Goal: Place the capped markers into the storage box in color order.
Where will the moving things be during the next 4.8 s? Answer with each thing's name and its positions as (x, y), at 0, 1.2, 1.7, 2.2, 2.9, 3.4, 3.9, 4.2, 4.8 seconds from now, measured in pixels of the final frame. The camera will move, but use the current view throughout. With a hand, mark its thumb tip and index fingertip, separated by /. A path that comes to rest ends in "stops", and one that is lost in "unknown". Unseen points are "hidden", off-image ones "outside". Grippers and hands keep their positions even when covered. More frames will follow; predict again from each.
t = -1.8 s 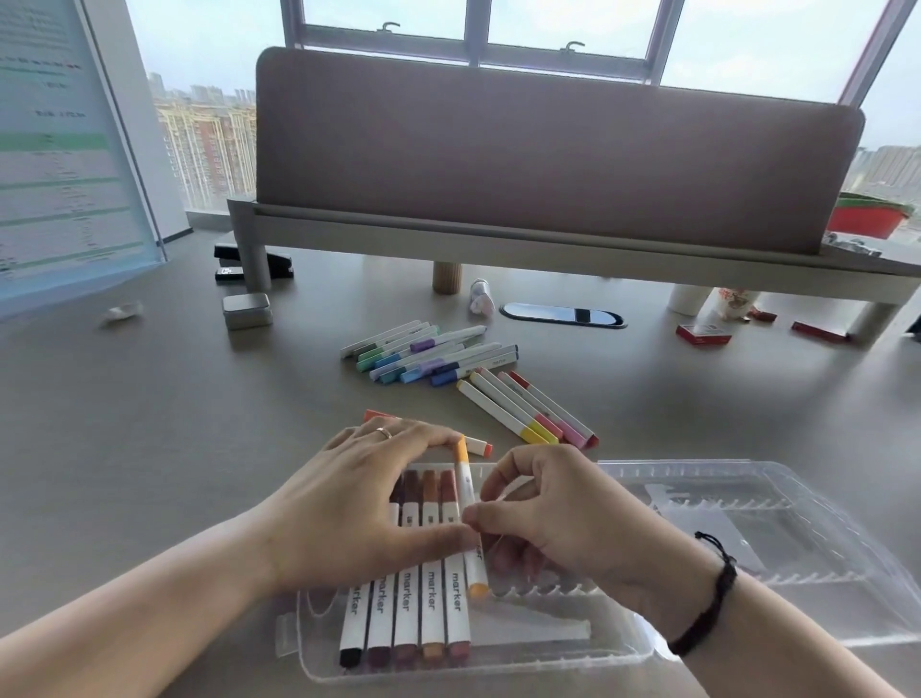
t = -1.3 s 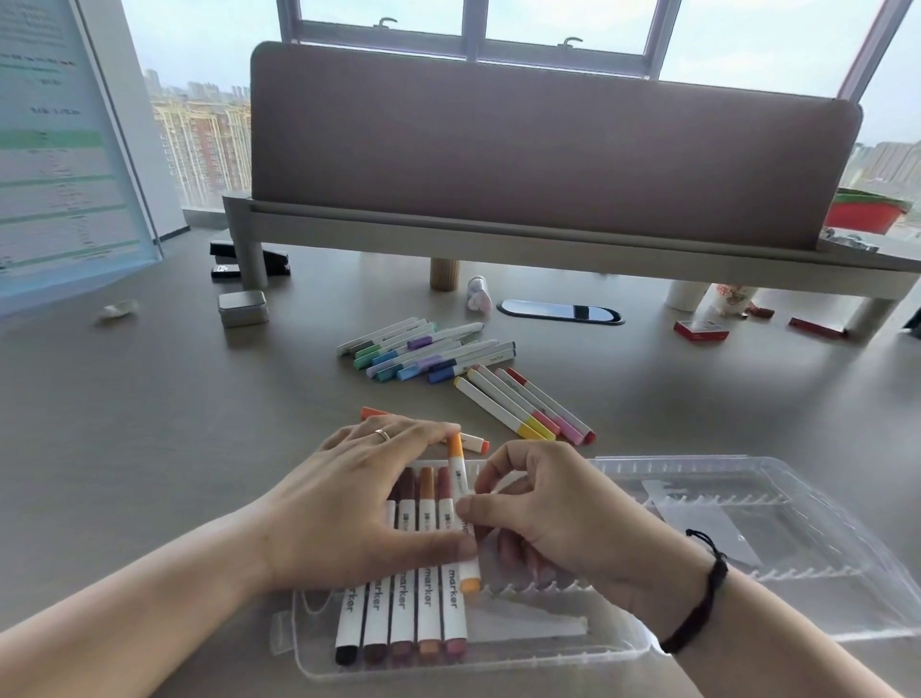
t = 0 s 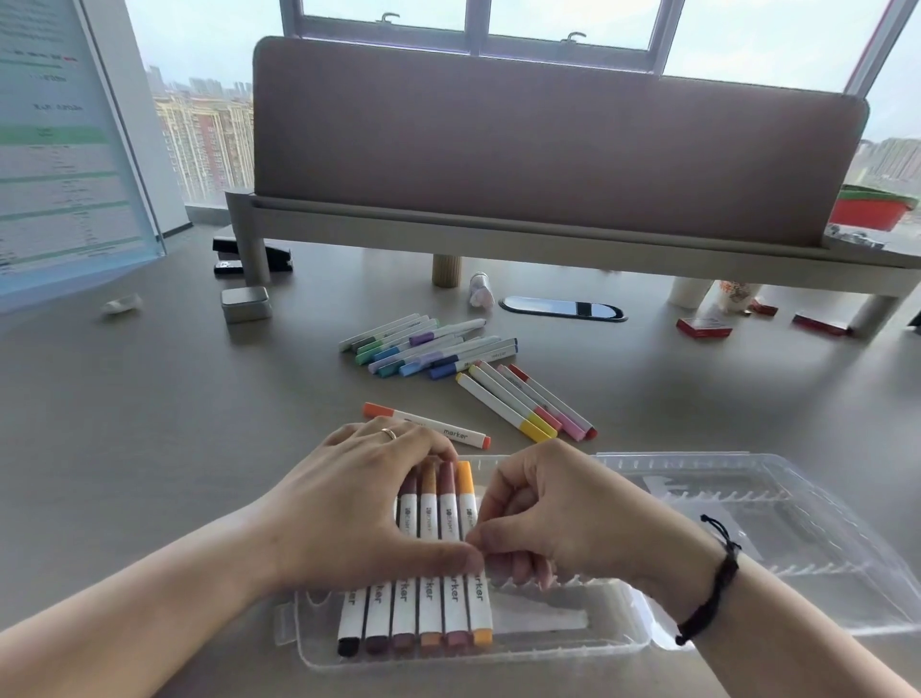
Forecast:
golden-yellow-capped marker: (501, 407) (479, 411) (501, 426) (517, 443) (494, 536) (497, 546) (497, 551) (496, 552) (474, 552)
lemon-yellow-capped marker: (512, 402) (512, 402) (512, 402) (512, 402) (512, 402) (512, 402) (512, 402) (512, 402) (496, 390)
left hand: (491, 566)/(464, 461) (447, 447)/(426, 389) (453, 449)/(454, 430) (484, 488)/(493, 472) (493, 536)/(495, 437) (494, 545)/(496, 446) (493, 545)/(503, 463) (488, 534)/(504, 472) (468, 502)/(473, 468)
right hand: (461, 544)/(485, 545) (519, 430)/(533, 453) (540, 447)/(529, 429) (514, 443)/(500, 463) (468, 512)/(497, 498) (478, 533)/(498, 536) (482, 541)/(496, 546) (490, 535)/(498, 533) (528, 409)/(536, 416)

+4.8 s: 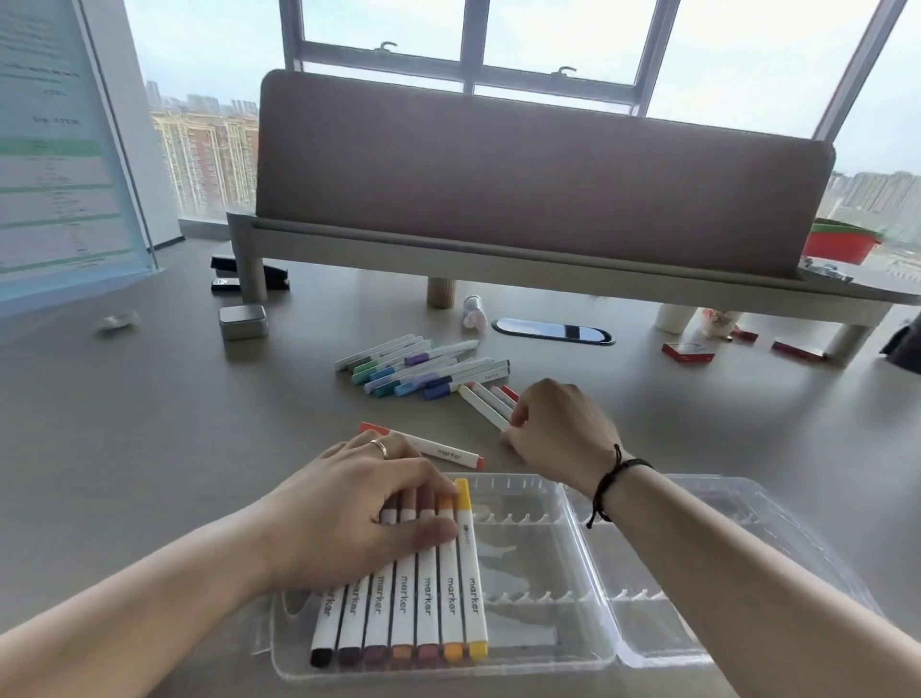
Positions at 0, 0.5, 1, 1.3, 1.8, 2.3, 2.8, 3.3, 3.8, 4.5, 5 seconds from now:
lemon-yellow-capped marker: (489, 412) (467, 431) (491, 469) (497, 468) (496, 472) (487, 568) (491, 565) (489, 571) (452, 568) stops
red-capped marker: (511, 393) (511, 393) (511, 393) (511, 393) (511, 393) (511, 393) (511, 393) (511, 393) (511, 393) (527, 407) (501, 455)
left hand: (462, 522)/(466, 488) (444, 472)/(432, 432) (453, 487)/(451, 481) (467, 510)/(417, 529) (480, 539)/(448, 534) (476, 532)/(460, 477) (474, 533)/(486, 496) (471, 541)/(496, 515) (452, 517)/(436, 525) (452, 528)/(444, 517) (455, 509)/(451, 449)
right hand: (520, 430)/(527, 437) (493, 462)/(507, 478) (495, 489)/(497, 474) (488, 502)/(475, 487) (483, 479)/(471, 487) (470, 534)/(488, 523) (475, 535)/(495, 546) (478, 544)/(501, 554) (438, 539)/(451, 553) (536, 410)/(548, 425) (502, 454)/(496, 439)

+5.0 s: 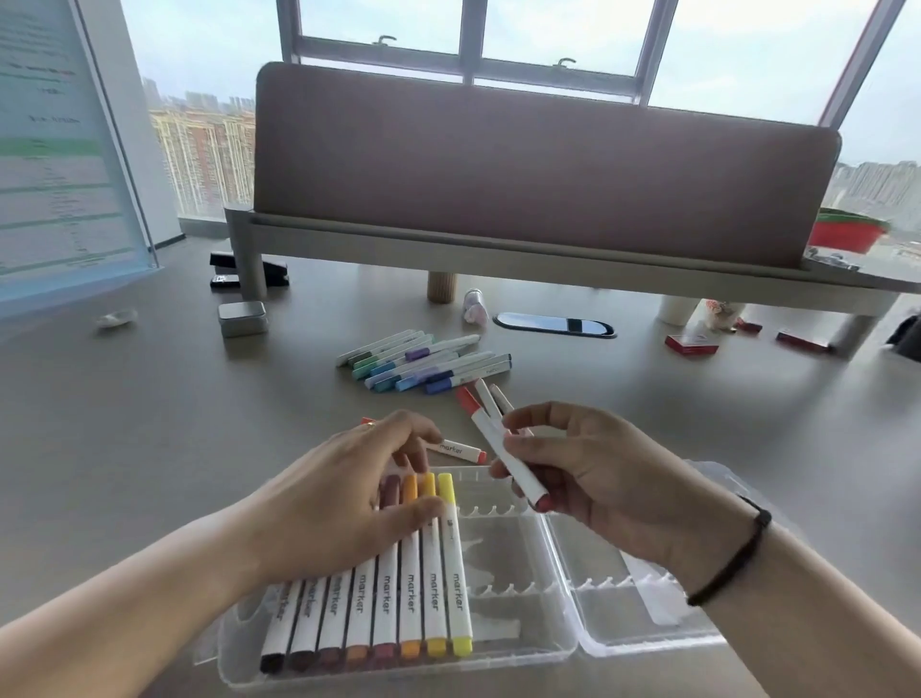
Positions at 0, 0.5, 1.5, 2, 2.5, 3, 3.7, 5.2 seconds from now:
red-capped marker: (504, 449) (481, 527) (479, 558) (479, 563) (469, 563) stops
red-orange-capped marker: (443, 448) (443, 448) (443, 448) (443, 448) (419, 439) (483, 427) (504, 553) (485, 561)
left hand: (458, 504)/(453, 443) (466, 504)/(479, 417) (468, 535)/(485, 464) (469, 534)/(481, 478) (459, 532)/(470, 476) (457, 517)/(464, 462) (465, 532)/(483, 459) (473, 547)/(508, 492)
right hand: (505, 448)/(499, 434) (472, 525)/(484, 487) (450, 557)/(466, 541) (457, 572)/(474, 572) (433, 441)/(448, 445) (479, 432)/(489, 431) (470, 553)/(509, 552) (540, 432)/(546, 448)

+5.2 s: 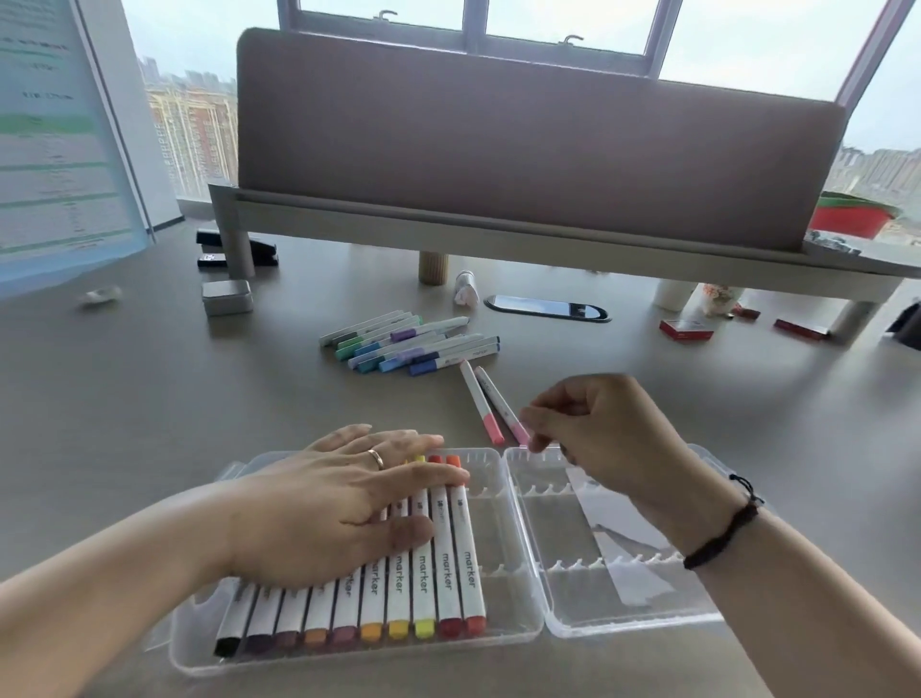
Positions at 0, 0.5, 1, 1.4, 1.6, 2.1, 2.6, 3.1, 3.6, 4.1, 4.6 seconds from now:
light-pink-capped marker: (504, 407) (490, 408) (480, 404) (486, 446) (484, 454) (460, 462) (476, 518) (471, 536) (471, 537) (469, 540) (447, 524)
coral-pink-capped marker: (484, 404) (484, 404) (484, 404) (484, 404) (484, 404) (484, 404) (484, 404) (484, 404) (484, 404) (484, 404) (449, 403)
left hand: (441, 526)/(482, 473) (434, 517)/(470, 453) (432, 518)/(469, 453) (428, 512)/(452, 448) (436, 534)/(451, 463) (420, 478)/(428, 466) (430, 487)/(442, 428) (435, 509)/(454, 454) (437, 554)/(482, 493) (438, 553)/(483, 492) (431, 541)/(476, 488)
right hand: (519, 413)/(524, 429) (469, 400)/(484, 402) (478, 394)/(482, 399) (480, 441)/(485, 412) (472, 452)/(497, 392) (473, 466)/(492, 465) (451, 506)/(475, 495) (450, 519)/(473, 521) (449, 535)/(477, 538) (449, 505)/(485, 515) (449, 385)/(465, 384)

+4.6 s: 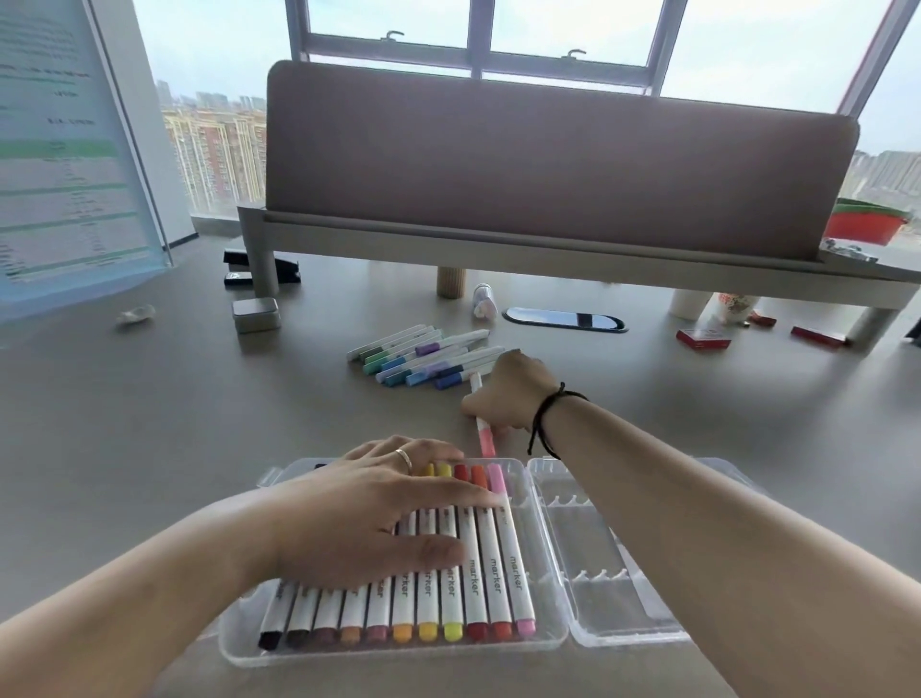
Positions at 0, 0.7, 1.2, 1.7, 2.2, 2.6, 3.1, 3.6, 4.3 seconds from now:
coral-pink-capped marker: (482, 416) (561, 463) (513, 516) (511, 533) (509, 533) (509, 532) (507, 534) (454, 496) (424, 487)
clear plastic storage box: (547, 550) (524, 536) (525, 536) (525, 536) (521, 536) (523, 535) (523, 536) (470, 500) (440, 485)
left hand: (475, 551)/(515, 500) (440, 518)/(470, 471) (492, 533)/(508, 486) (489, 543)/(520, 518) (374, 427)/(391, 422) (353, 413)/(383, 427) (373, 418)/(388, 423) (344, 399)/(365, 392) (389, 416)/(393, 407)
right hand: (476, 398)/(493, 397) (532, 486)/(545, 471) (514, 521)/(507, 504) (504, 520)/(504, 509) (499, 541)/(482, 484) (495, 543)/(486, 491) (492, 529)/(487, 494) (431, 486)/(439, 452) (453, 417)/(446, 398)

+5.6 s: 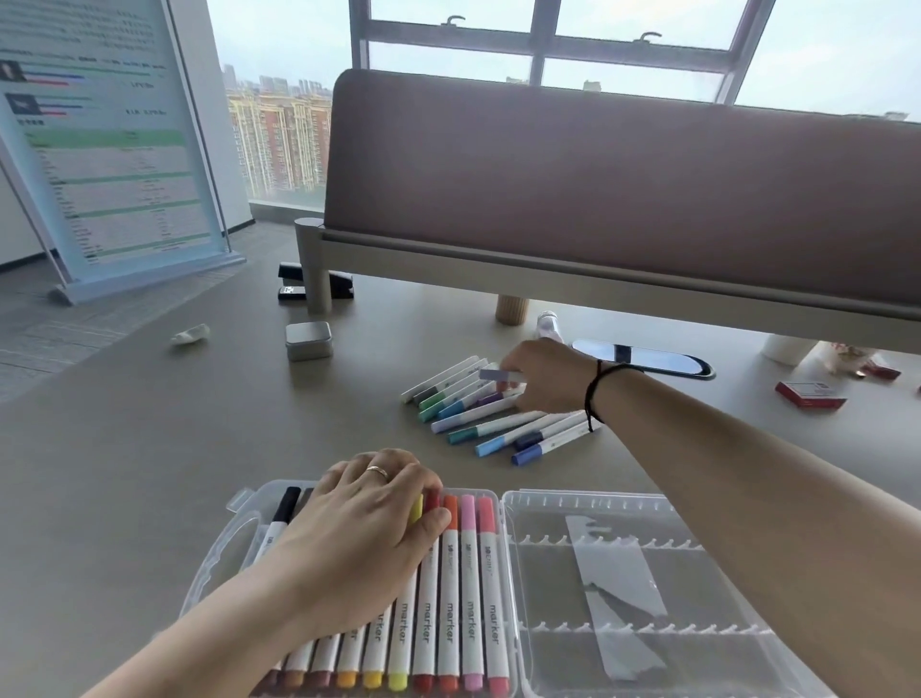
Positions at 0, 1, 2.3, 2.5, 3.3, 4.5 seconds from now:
purple-capped marker: (497, 389) (541, 394) (538, 606) (535, 604) (517, 600) (517, 600)
lavender-capped marker: (505, 376) (558, 344) (593, 531) (585, 534) (581, 565) (543, 568)
left hand: (446, 500)/(442, 492) (447, 501)/(445, 493) (578, 621)/(534, 479) (577, 621)/(531, 488) (560, 614)/(511, 449) (547, 569)/(512, 443)
right hand: (519, 391)/(507, 395) (516, 366)/(525, 381) (537, 516)/(533, 513) (569, 493)/(539, 497) (533, 580)/(589, 565) (530, 550)/(543, 556)

